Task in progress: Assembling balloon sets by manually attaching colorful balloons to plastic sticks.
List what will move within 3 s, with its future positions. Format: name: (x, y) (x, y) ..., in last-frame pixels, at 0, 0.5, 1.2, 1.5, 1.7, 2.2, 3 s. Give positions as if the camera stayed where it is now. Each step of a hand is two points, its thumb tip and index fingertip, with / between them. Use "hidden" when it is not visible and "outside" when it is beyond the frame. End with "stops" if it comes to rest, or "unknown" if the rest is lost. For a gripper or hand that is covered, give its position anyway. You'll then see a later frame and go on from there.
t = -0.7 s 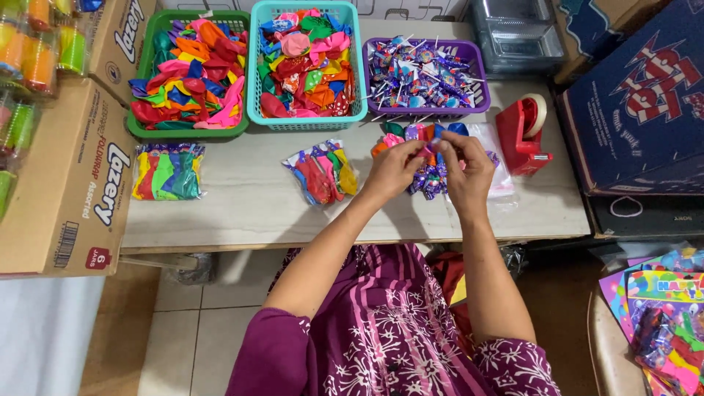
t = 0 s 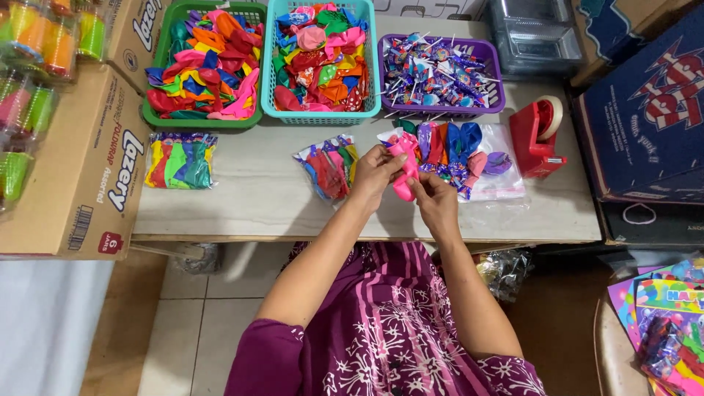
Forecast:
pink balloon with wrapped stick: (405, 176) (396, 216) (346, 185) (334, 162) (332, 160) (331, 160) (339, 172)
left hand: (406, 155)/(398, 153) (344, 191)/(346, 155) (347, 177)/(350, 169) (347, 177)/(349, 169) (346, 177)/(350, 168) (338, 178)/(344, 170) (402, 172)/(412, 158)
right hand: (407, 178)/(408, 178) (401, 221)/(399, 223) (350, 191)/(352, 189) (344, 180)/(348, 183) (341, 178)/(347, 182) (342, 181)/(343, 180) (448, 178)/(444, 164)

